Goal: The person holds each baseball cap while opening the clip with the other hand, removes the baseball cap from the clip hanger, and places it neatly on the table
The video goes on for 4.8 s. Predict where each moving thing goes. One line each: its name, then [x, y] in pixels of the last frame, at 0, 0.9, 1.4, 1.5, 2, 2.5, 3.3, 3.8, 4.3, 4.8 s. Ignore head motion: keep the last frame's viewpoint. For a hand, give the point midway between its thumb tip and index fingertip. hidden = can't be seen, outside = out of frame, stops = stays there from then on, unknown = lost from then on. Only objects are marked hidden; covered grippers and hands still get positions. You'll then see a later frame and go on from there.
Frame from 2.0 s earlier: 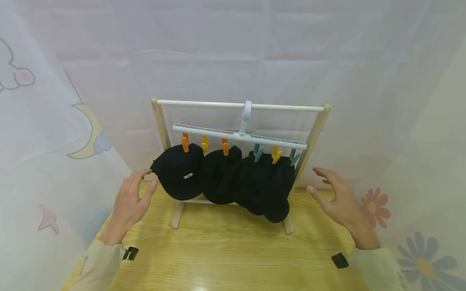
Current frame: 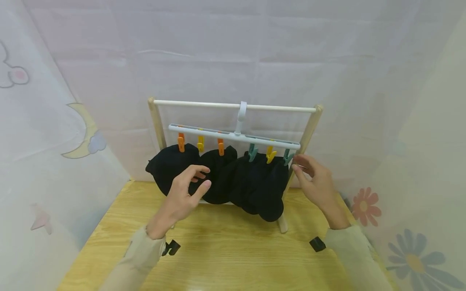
black baseball cap with white R: [272, 190] [272, 190] [272, 190] [272, 190] [272, 190] [272, 190] [272, 190] [279, 197] stops
left hand: [214, 178] [236, 176] [257, 179] [260, 180] [275, 177] [280, 175] [284, 172] [285, 175] stops
right hand: [300, 162] [295, 156] stops

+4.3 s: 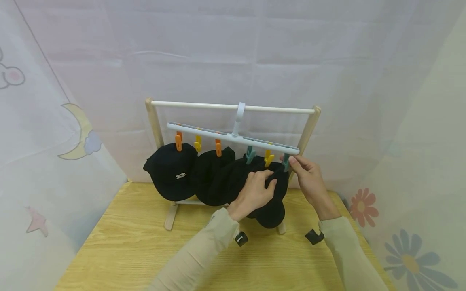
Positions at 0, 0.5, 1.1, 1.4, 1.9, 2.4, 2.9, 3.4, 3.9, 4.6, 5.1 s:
black baseball cap with white R: [275, 199] [275, 198] [274, 201] [275, 202] [275, 205] [276, 206] [276, 207] [274, 213] [275, 217] [274, 228] [272, 233]
left hand: [282, 177] [282, 177] [282, 178] [282, 179] [282, 180] [283, 181] [283, 184] [283, 187] [280, 189] [273, 198] [270, 202]
right hand: [292, 157] [292, 156] [291, 156] [291, 155] [291, 155] [292, 155] [292, 155] [292, 155] [292, 155] [292, 166] [294, 191]

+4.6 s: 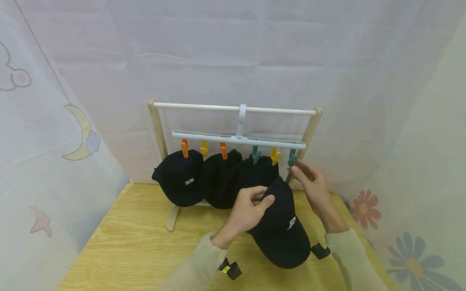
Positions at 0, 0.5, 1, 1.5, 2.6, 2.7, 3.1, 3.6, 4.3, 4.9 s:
black baseball cap with white R: [280, 224] [278, 229] [274, 234] [267, 238] [256, 243] [254, 244] [245, 244] [230, 247] [217, 244] [207, 242]
left hand: [281, 197] [278, 201] [272, 207] [265, 210] [242, 220] [240, 221] [227, 227] [212, 230] [197, 219] [185, 217]
right hand: [299, 164] [302, 189] [303, 215] [299, 234] [290, 247] [290, 246] [281, 243] [266, 242] [258, 238] [247, 238]

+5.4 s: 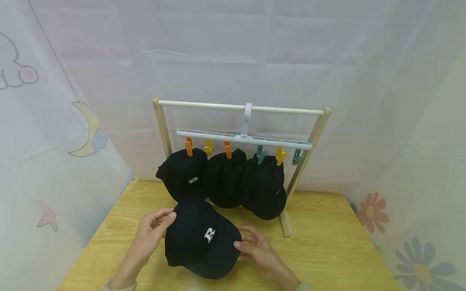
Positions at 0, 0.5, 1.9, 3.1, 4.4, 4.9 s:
left hand: [181, 214] [177, 214] [175, 221] [175, 221] [171, 216] [175, 212]
right hand: [239, 238] [234, 237] [230, 241] [226, 240] [241, 238] [263, 222]

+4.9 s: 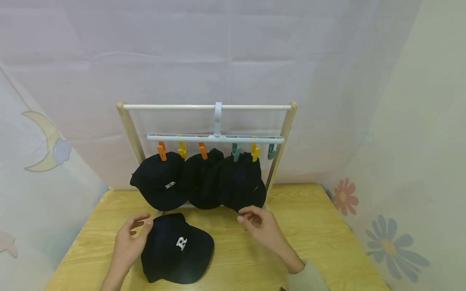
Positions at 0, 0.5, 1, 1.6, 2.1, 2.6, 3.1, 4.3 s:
left hand: [154, 218] [177, 208] [192, 200] [212, 193] [229, 188] [235, 184] [240, 181] [248, 171]
right hand: [243, 219] [260, 194] [264, 181] [266, 166] [263, 154] [259, 149] stops

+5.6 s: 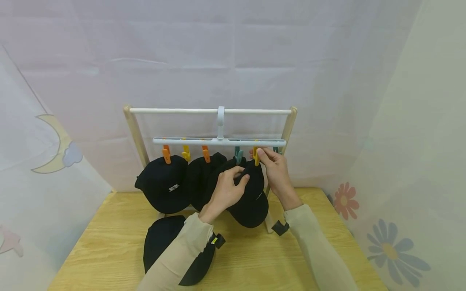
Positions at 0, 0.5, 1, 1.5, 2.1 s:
black baseball cap with white R: [249, 197] [250, 200] [251, 201] [250, 204] [249, 210]
left hand: [254, 175] [254, 177] [254, 178] [254, 180] [254, 185]

